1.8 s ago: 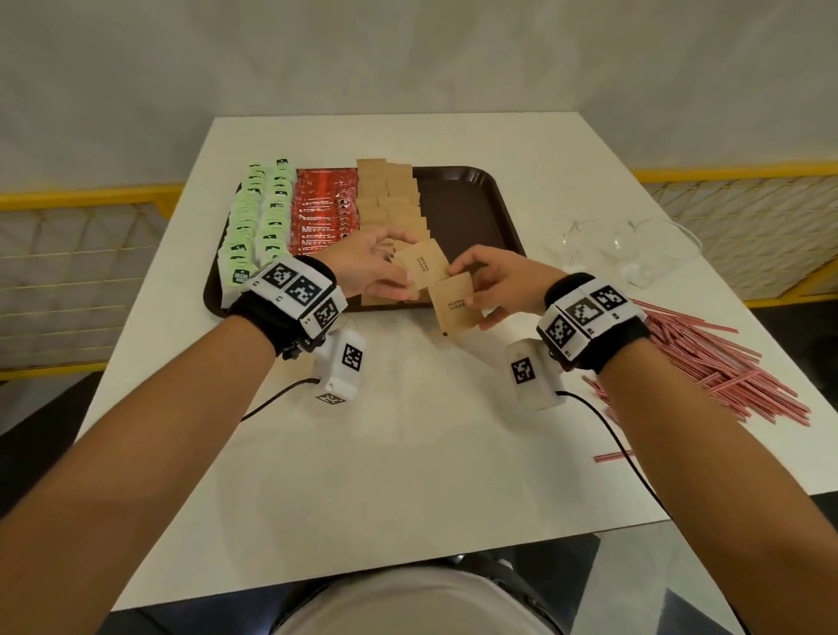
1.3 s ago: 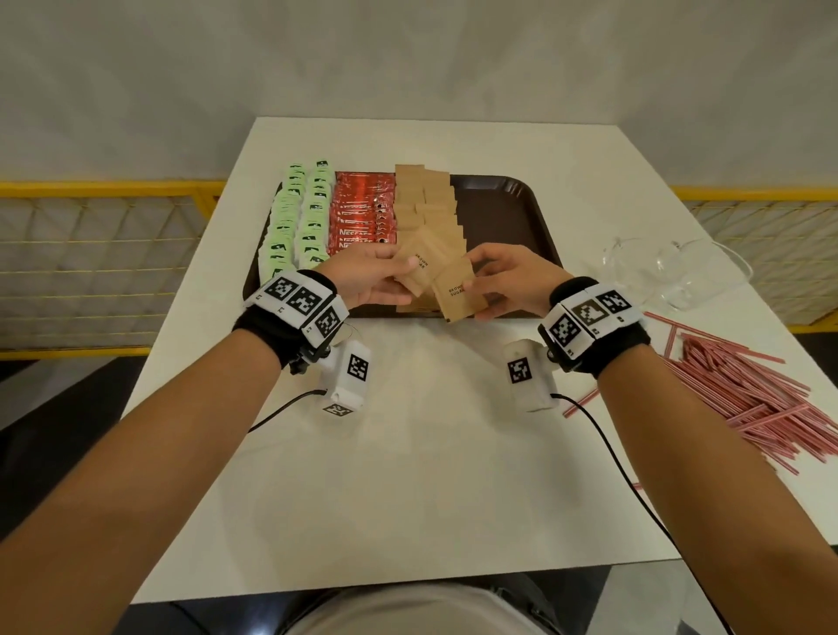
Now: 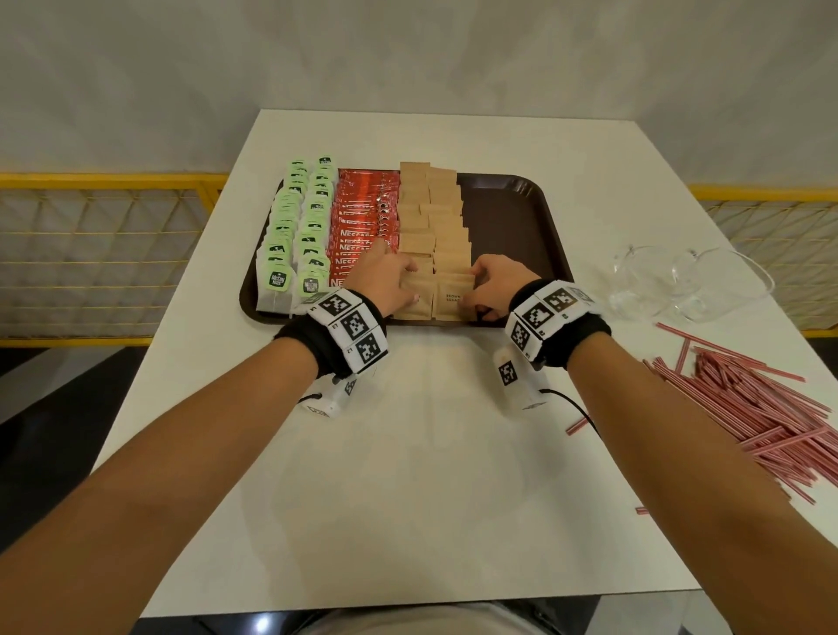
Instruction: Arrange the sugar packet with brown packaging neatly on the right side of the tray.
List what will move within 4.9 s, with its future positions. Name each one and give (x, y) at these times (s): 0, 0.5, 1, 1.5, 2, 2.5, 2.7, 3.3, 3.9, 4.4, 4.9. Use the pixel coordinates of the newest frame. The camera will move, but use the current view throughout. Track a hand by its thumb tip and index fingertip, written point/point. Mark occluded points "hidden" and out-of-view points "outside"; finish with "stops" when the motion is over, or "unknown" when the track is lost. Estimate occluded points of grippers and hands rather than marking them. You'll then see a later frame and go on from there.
left hand: (420, 295)/(413, 261) (433, 313)/(429, 267) (425, 314)/(418, 269) (429, 315)/(424, 273) (448, 293)/(427, 242) (453, 273)/(424, 233) (455, 276)/(426, 242) (428, 215)/(406, 194) (425, 227)/(414, 218) (435, 231)/(427, 214) (437, 229)/(429, 202)
right hand: (456, 303)/(466, 283) (466, 308)/(473, 276) (451, 309)/(469, 275) (464, 298)/(477, 282) (479, 265)/(473, 268) (477, 254)/(472, 246) (469, 255)/(461, 246) (477, 211)/(463, 209) (449, 202)/(436, 203) (464, 204)/(458, 189) (465, 220)/(465, 205)

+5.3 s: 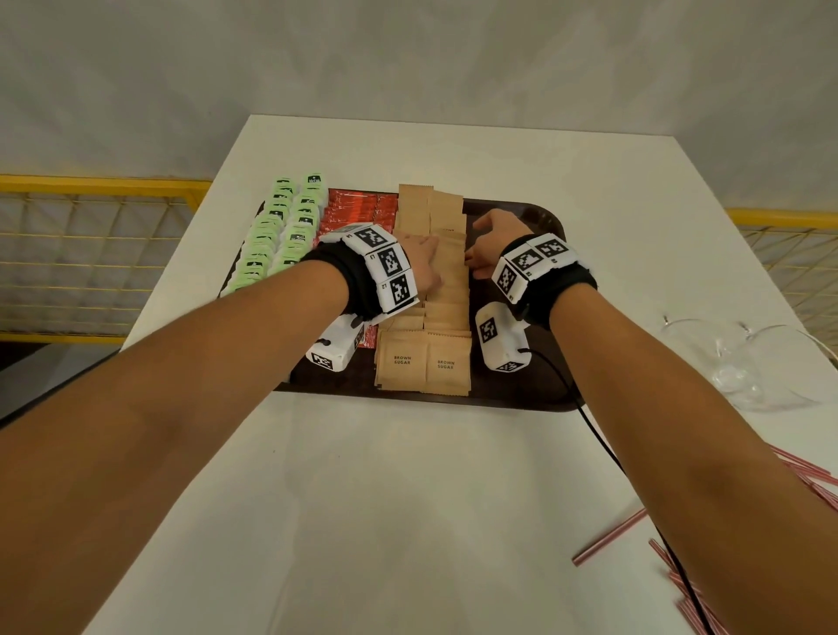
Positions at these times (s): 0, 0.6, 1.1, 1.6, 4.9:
left hand: (439, 277)/(430, 235) (438, 282)/(437, 238) (459, 324)/(455, 266) (450, 327)/(447, 273) unknown
right hand: (461, 252)/(468, 233) (473, 245)/(471, 225) (475, 274)/(465, 279) (443, 348)/(461, 311) unknown

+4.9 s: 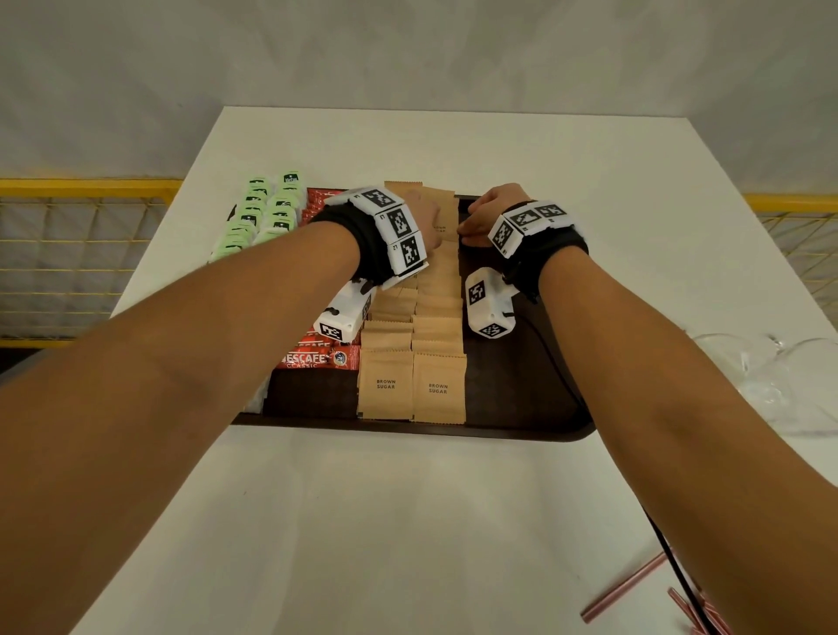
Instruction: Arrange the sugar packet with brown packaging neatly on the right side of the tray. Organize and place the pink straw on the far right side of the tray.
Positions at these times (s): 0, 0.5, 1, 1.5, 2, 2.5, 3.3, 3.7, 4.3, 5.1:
bundle of pink straws: hidden hidden hidden hidden hidden hidden hidden (814, 634) (729, 536) (746, 565)

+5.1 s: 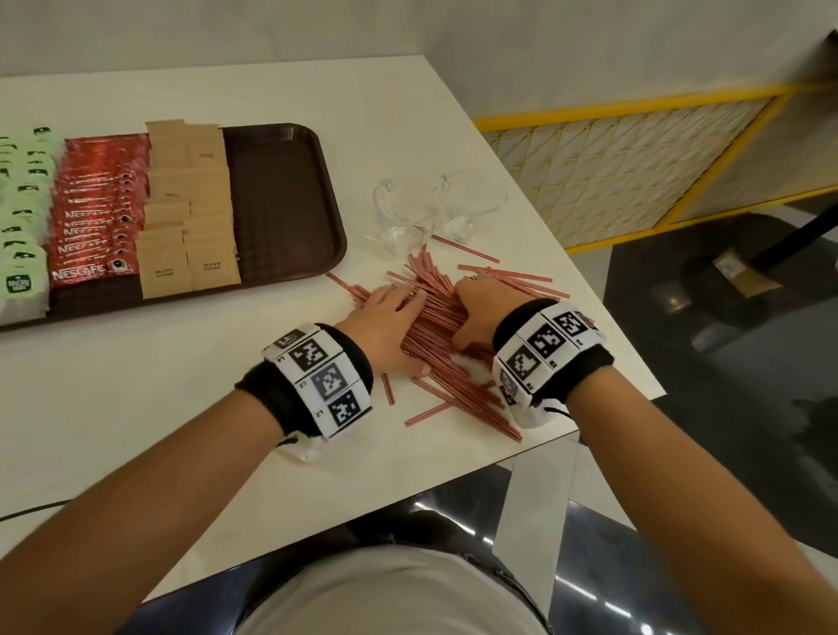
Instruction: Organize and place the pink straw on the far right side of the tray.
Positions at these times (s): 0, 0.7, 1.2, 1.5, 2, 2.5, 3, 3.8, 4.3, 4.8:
bundle of pink straws: (439, 314) (421, 286) (394, 259) (411, 207) (372, 157) (181, 140) (158, 284) (176, 280) (171, 188) (176, 214)
left hand: (432, 368)/(422, 285) (379, 252)/(368, 212) (362, 194)/(379, 190) (315, 159)/(340, 172) (275, 216)/(354, 252) (144, 185)/(225, 187) (112, 124)/(182, 136) (133, 133)/(162, 82) (103, 170)/(224, 243) (122, 175)/(198, 194)
right hand: (448, 345)/(458, 309) (434, 302)/(447, 291) (380, 281)/(391, 276) (378, 200)/(386, 206) (328, 124)/(331, 133) (111, 141)/(110, 125) (129, 289)/(134, 292) (134, 263)/(131, 269) outside (67, 212)/(79, 215)

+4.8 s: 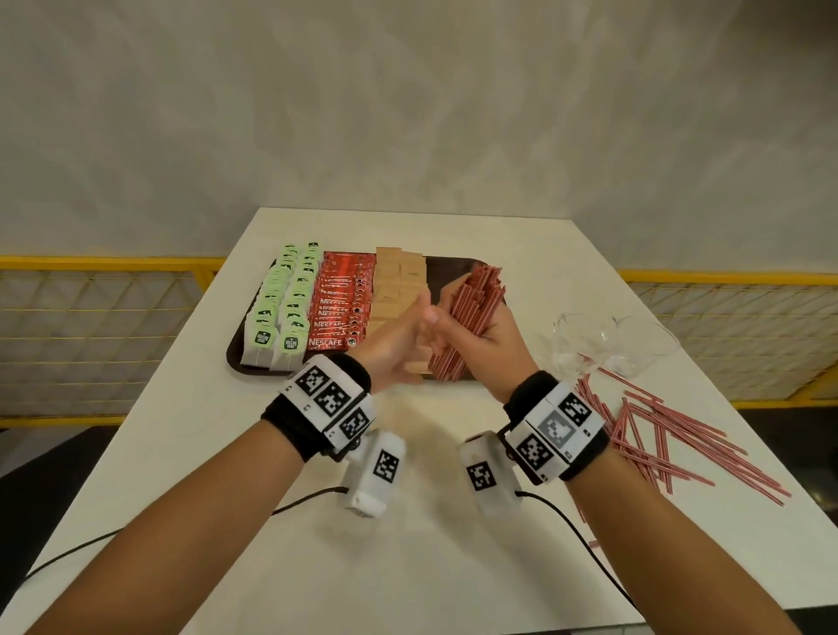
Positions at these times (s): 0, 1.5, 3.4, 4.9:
bundle of pink straws: (466, 321) (456, 289) (440, 285) (450, 289)
left hand: (435, 290)/(455, 306) (374, 270)/(375, 289) (230, 334)/(233, 336) (581, 448)/(554, 414)
right hand: (422, 311)/(438, 315) (432, 260)/(441, 275) (443, 275)/(454, 274) (642, 474)/(646, 436)

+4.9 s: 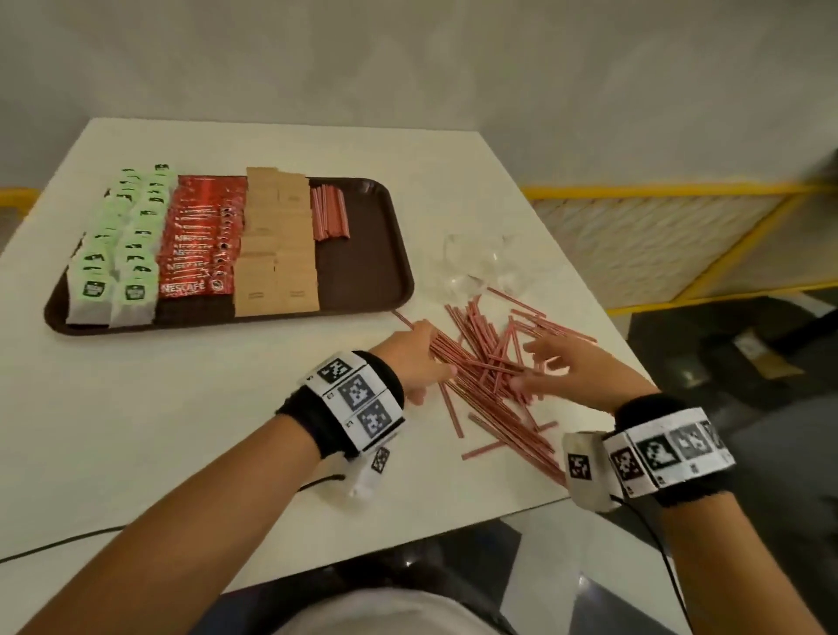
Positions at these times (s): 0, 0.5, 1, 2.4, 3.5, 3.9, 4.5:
bundle of pink straws: (484, 367) (480, 364) (455, 341) (438, 308) (279, 201) (203, 210) (194, 239)
left hand: (456, 369)/(436, 338) (456, 381)/(441, 348) (443, 374)/(436, 331) (398, 216)/(414, 237) (206, 229)/(278, 245) (177, 232)/(234, 225) (170, 247)/(231, 234)
right hand: (507, 387)/(519, 350) (500, 417)/(501, 351) (451, 374)/(470, 348) (438, 328)/(444, 327) (212, 164)/(229, 170) (102, 225)/(140, 232) (124, 258)/(135, 245)

